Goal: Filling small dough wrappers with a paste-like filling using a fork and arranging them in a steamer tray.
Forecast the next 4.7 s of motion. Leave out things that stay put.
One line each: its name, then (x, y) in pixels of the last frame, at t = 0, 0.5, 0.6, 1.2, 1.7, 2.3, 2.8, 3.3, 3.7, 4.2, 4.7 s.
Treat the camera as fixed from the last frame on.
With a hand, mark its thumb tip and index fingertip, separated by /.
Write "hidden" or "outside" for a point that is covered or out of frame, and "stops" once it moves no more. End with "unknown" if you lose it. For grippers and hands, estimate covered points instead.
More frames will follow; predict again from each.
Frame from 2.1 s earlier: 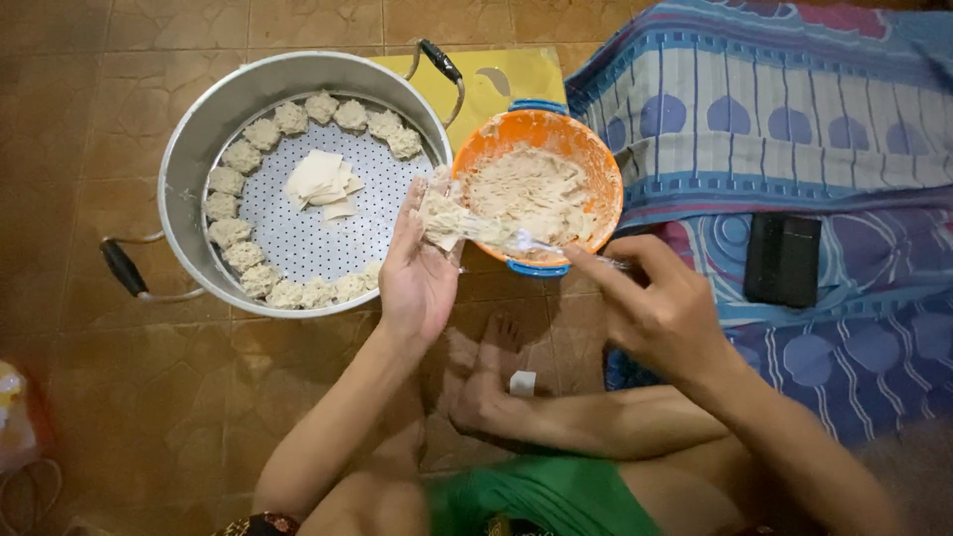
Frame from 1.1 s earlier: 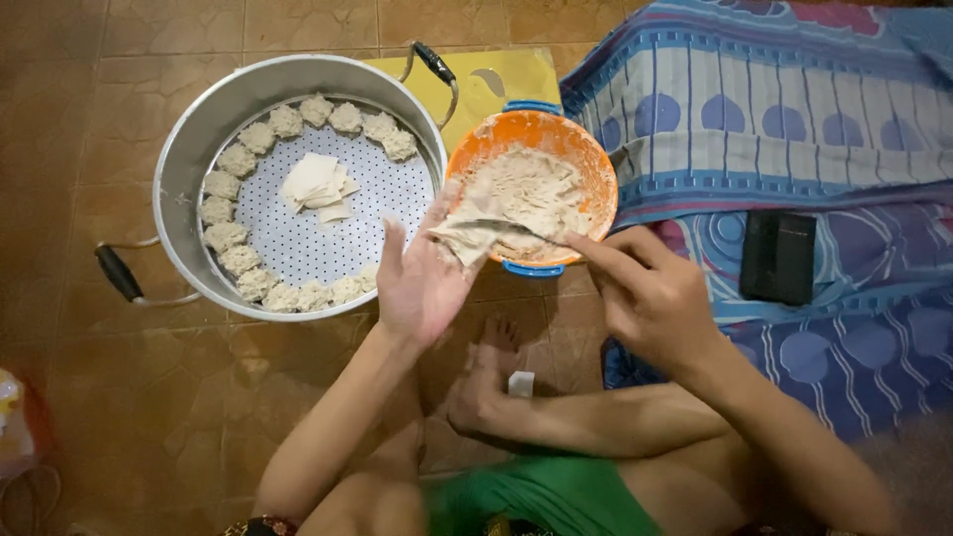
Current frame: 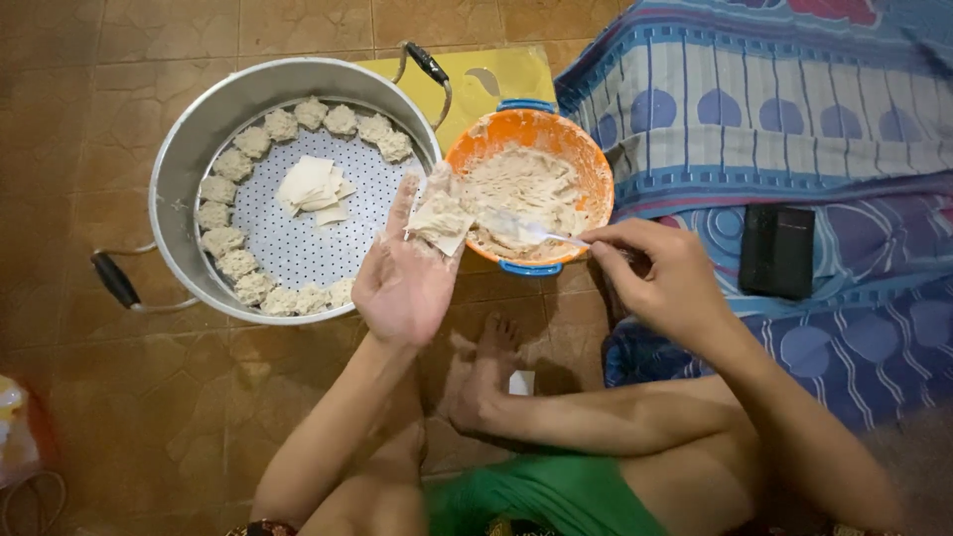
metal fork: (563, 238) (551, 256) (549, 255) (560, 240) (552, 232) (571, 217) (542, 221) (533, 207) (527, 239) (548, 236) (543, 236)
dough wrapper with filling: (439, 223) (447, 227) (449, 227) (460, 225) (452, 233) (418, 208) (427, 209) (437, 218) (440, 217) (425, 213) (436, 218)
left hand: (383, 236)/(408, 177) (394, 250)/(414, 184) (400, 253)/(421, 185) (437, 246)/(419, 187) (444, 242)/(433, 198) (414, 224)/(389, 173) (400, 213)/(387, 167) (419, 231)/(391, 173) (429, 238)/(397, 184) (424, 235)/(383, 189) (439, 238)/(393, 184)
right hand: (596, 245)/(580, 240) (576, 263)/(564, 260) (575, 263)/(565, 259) (589, 249)/(581, 242) (586, 237)/(578, 235) (582, 219)/(585, 223) (559, 222)/(553, 217) (577, 222)/(558, 215) (571, 244)/(537, 233) (596, 240)/(562, 232) (595, 238)/(559, 234)

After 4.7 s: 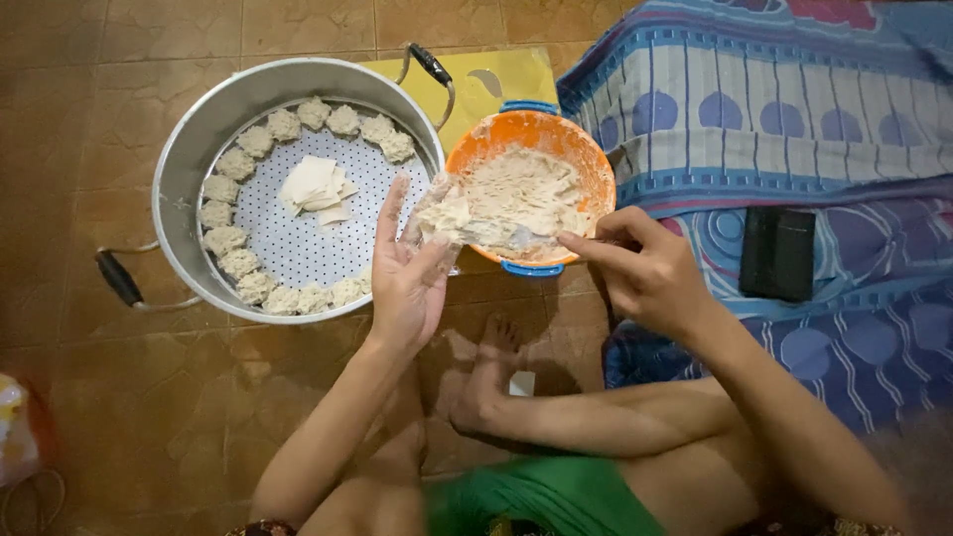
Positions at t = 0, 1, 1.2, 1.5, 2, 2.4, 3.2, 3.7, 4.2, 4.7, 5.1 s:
metal fork: (548, 238) (567, 244) (585, 229) (560, 243) (566, 236) (571, 239) (573, 252) (571, 242) (577, 204) (570, 209) (553, 212)
dough wrapper with filling: (441, 219) (455, 250) (451, 248) (458, 251) (463, 237) (461, 238) (479, 251) (481, 251) (474, 235) (415, 200) (414, 201)
left hand: (444, 239)/(398, 185) (432, 248)/(427, 192) (431, 250)/(426, 192) (418, 243)/(425, 190) (425, 243)/(420, 183) (431, 254)/(419, 181) (446, 258)/(458, 187) (449, 244)/(486, 218) (445, 242)/(464, 206) (388, 210)/(397, 173) (392, 206)/(411, 172)
right hand: (599, 240)/(564, 236) (608, 239)/(584, 241) (630, 230)/(604, 229) (618, 245)/(578, 243) (601, 238)/(588, 234) (609, 240)/(599, 241) (598, 253)/(588, 249) (599, 246)/(589, 241) (638, 227)/(595, 204) (585, 213)/(588, 217) (563, 217)/(563, 218)

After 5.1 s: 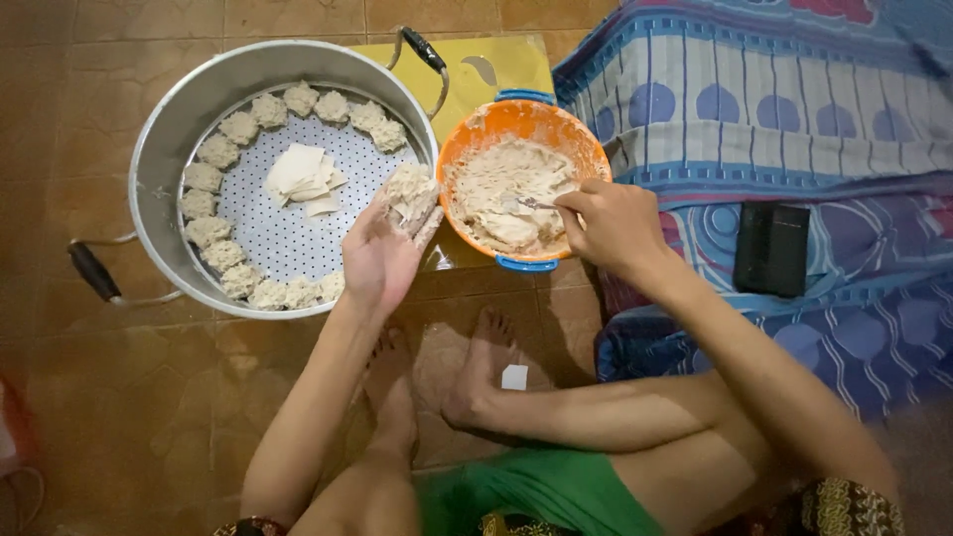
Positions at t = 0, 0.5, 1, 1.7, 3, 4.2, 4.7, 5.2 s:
metal fork: (551, 205) (546, 202) (523, 238) (525, 251) (571, 234) (560, 234) (544, 244) (552, 246)
dough wrapper with filling: (410, 192) (420, 200) (447, 212) (446, 213) (453, 228) (446, 220) stops
left hand: (386, 197)/(406, 162) (377, 214)/(410, 179) (404, 222)/(445, 182) (430, 226)/(435, 197) (434, 243)/(449, 202) (427, 245)/(436, 198) stops
right hand: (561, 211)/(561, 211) (567, 207)/(562, 198) (568, 245)/(532, 233) (582, 259)/(537, 250) (641, 235)/(587, 237) (621, 236)/(571, 235) (603, 251)/(556, 248) (619, 254)/(567, 250)

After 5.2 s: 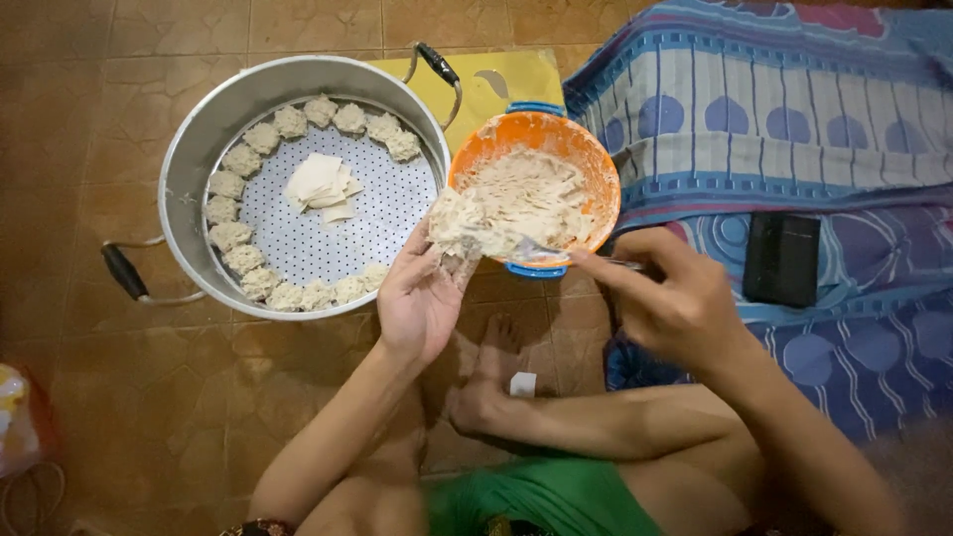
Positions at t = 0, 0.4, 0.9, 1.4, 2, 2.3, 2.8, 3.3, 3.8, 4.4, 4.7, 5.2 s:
metal fork: (558, 252) (549, 268) (561, 252) (580, 246) (565, 228) (552, 222) (525, 229) (538, 213) (536, 245) (551, 240) stops
dough wrapper with filling: (456, 223) (455, 222) (466, 229) (462, 234) (426, 224) (422, 223) (437, 225) (457, 237) (472, 241) stops
left hand: (440, 254)/(442, 202) (436, 253)/(442, 201) (444, 259)/(457, 204) (436, 248)/(453, 212) (392, 222)/(419, 203) (392, 222)/(413, 201) (406, 226)/(428, 204) (418, 224)/(454, 208) (457, 242)/(467, 219) (451, 245)/(465, 218) (448, 243)/(464, 214) (440, 242)/(465, 214)
right hand: (624, 260)/(573, 256) (614, 270)/(566, 269) (630, 256)/(580, 249) (653, 246)/(597, 245) (586, 231)/(589, 231) (561, 228)/(563, 227) (544, 233)/(544, 230) (584, 220)/(564, 219) (589, 244)/(553, 247) (598, 236)/(564, 240) (608, 238)/(569, 242) (600, 241)/(567, 243)

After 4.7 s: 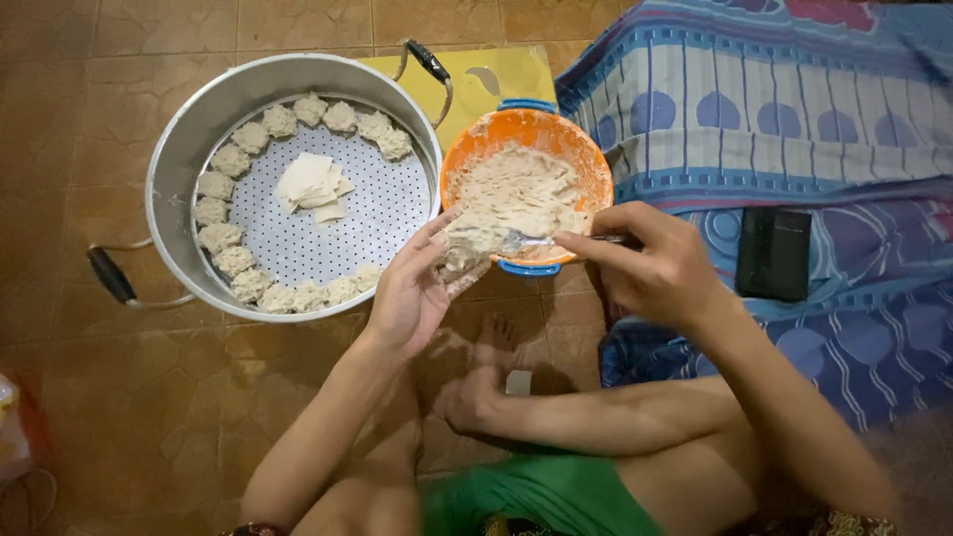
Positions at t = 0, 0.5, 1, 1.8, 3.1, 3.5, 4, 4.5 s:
metal fork: (542, 240) (539, 240) (554, 230) (553, 209) (530, 235) (552, 225) (557, 219) (544, 230)
dough wrapper with filling: (465, 244) (465, 246) (457, 242) (426, 220) (459, 248) (453, 249) (452, 241) (456, 237)
left hand: (440, 242)/(456, 212) (433, 241)/(457, 213) (422, 232)/(460, 216) (393, 216)/(422, 196) (444, 236)/(454, 232) (437, 235)/(449, 231) (426, 230)/(451, 218) (426, 233)/(452, 212)
right hand: (600, 235)/(561, 240) (593, 239)/(559, 241) (610, 226)/(574, 234) (559, 212)/(564, 214) (579, 229)/(543, 233) (608, 214)/(567, 221) (616, 213)/(572, 219) (594, 230)/(556, 229)

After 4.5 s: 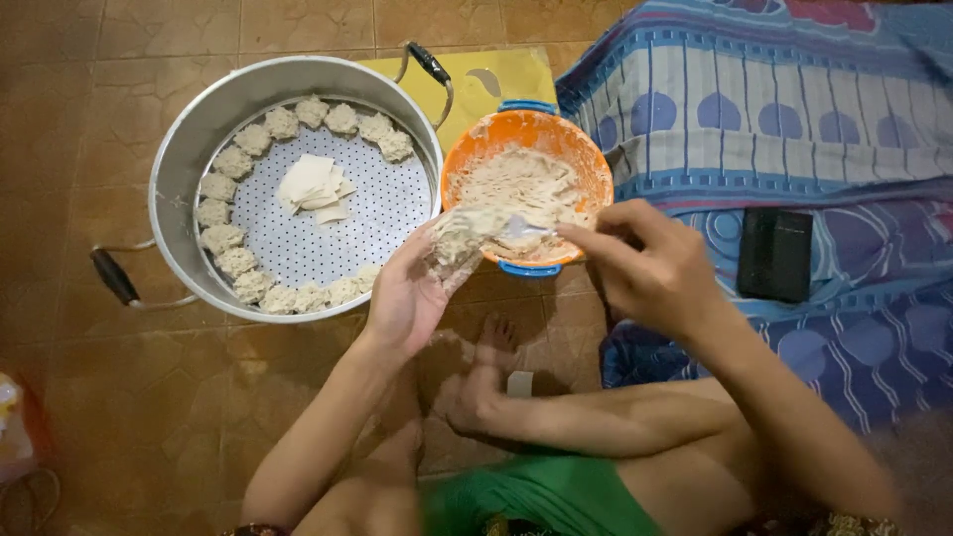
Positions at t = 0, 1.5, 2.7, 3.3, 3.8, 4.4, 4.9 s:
metal fork: (545, 231) (532, 242) (540, 236) (580, 196) (557, 205) (544, 198) (525, 233)
dough wrapper with filling: (457, 238) (458, 235) (448, 240) (415, 216) (425, 221) (433, 225) (452, 240)
left hand: (428, 234)/(453, 213) (416, 230)/(451, 213) (408, 225)/(448, 207) (400, 231)/(408, 203) (408, 232)/(421, 202) (406, 230)/(432, 206) (415, 226)/(453, 216)
right hand: (595, 231)/(557, 230) (585, 247)/(546, 241) (590, 237)/(558, 241) (600, 199)/(601, 200) (571, 210)/(571, 211) (557, 203)/(554, 198) (574, 230)/(538, 232)

